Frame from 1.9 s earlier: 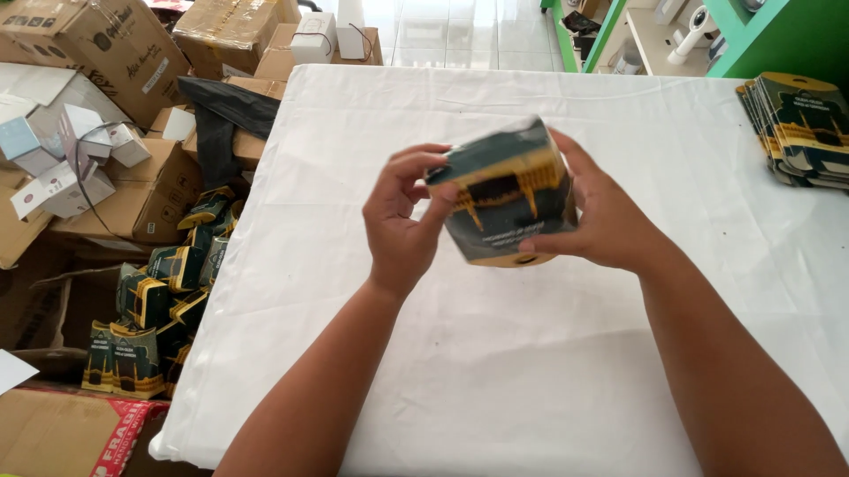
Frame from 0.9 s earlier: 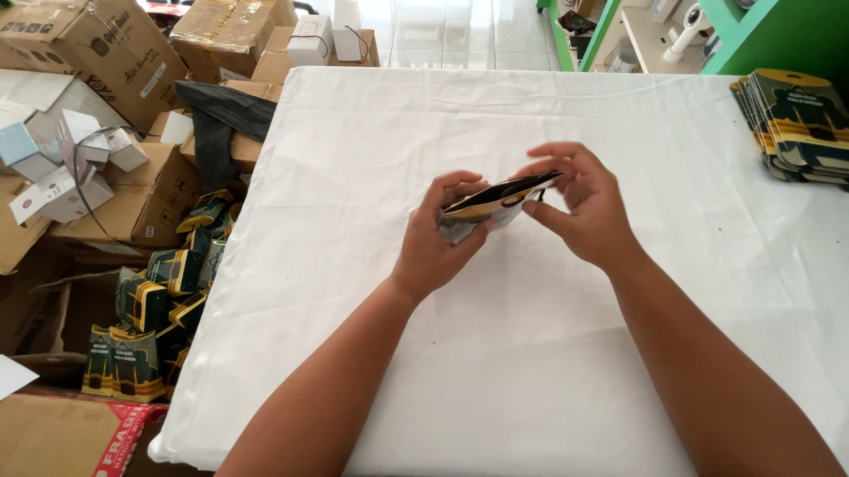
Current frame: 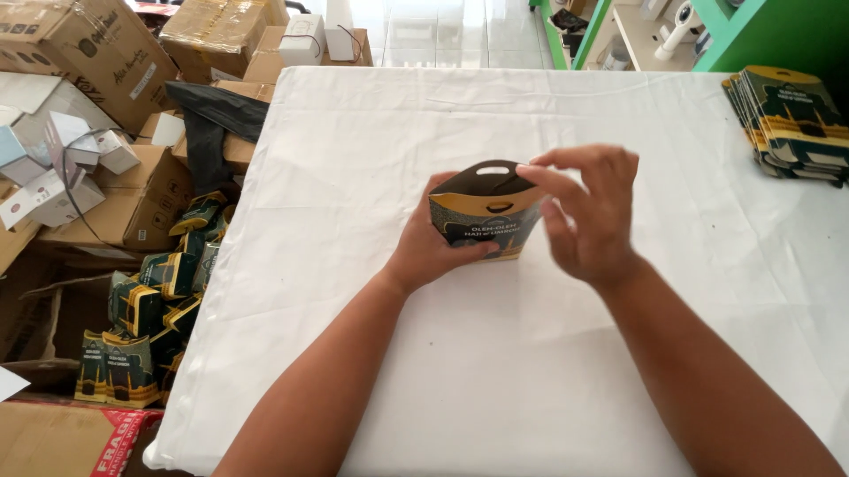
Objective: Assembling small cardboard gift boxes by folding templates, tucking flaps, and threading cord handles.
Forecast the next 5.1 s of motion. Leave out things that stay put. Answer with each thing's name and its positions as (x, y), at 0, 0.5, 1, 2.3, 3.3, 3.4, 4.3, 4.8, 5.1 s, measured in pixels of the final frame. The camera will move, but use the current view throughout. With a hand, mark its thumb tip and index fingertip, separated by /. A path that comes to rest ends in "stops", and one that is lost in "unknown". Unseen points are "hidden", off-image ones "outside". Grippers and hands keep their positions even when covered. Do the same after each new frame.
green and gold gift box: (486, 215) (491, 216) (486, 215) (498, 214) (497, 214) (497, 214) (511, 190) (498, 218) (500, 225)
black cord handle: (511, 178) (533, 150) (506, 176) hidden hidden hidden hidden hidden hidden
left hand: (500, 248)/(470, 177) (491, 244)/(469, 181) (492, 246)/(469, 180) (478, 215)/(467, 181) (468, 204)/(457, 190) (468, 206)/(457, 190) (524, 262)/(496, 165) (483, 219)/(497, 187) (480, 218)/(490, 205)
right hand: (544, 204)/(520, 169) (552, 146)/(550, 146) (513, 164)/(488, 157) (529, 216)/(520, 188) (537, 207)/(542, 179) (540, 207)/(543, 182) (521, 234)/(522, 182) (536, 208)/(516, 174) (536, 212)/(520, 202)

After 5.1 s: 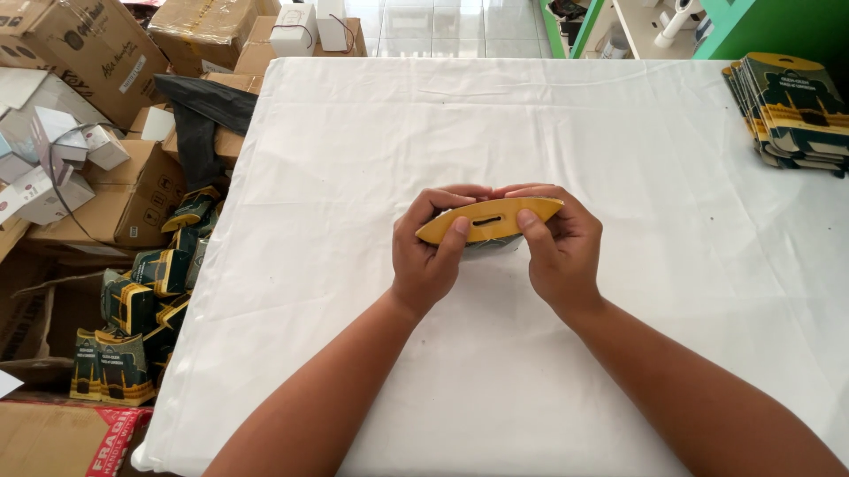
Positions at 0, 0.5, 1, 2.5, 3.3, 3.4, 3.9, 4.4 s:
green and gold gift box: (488, 223) (493, 222) (492, 221) (478, 230) (490, 258) (492, 257) (475, 225) (501, 177)
black cord handle: hidden hidden hidden (485, 198) (497, 161) (502, 146) (468, 161) (473, 152)
left hand: (467, 216)/(478, 203) (459, 203)/(480, 203) (453, 197)/(483, 201) (480, 218)/(463, 197) (457, 194)/(465, 195) (459, 194)/(467, 196) (433, 165)/(440, 168) (457, 180)/(444, 172)
right hand: (526, 209)/(510, 198) (543, 196)/(510, 184) (548, 195)/(514, 165) (486, 194)/(493, 202) (481, 138)/(470, 115) (492, 103)/(477, 73) (481, 224)/(499, 171) (514, 228)/(556, 187)

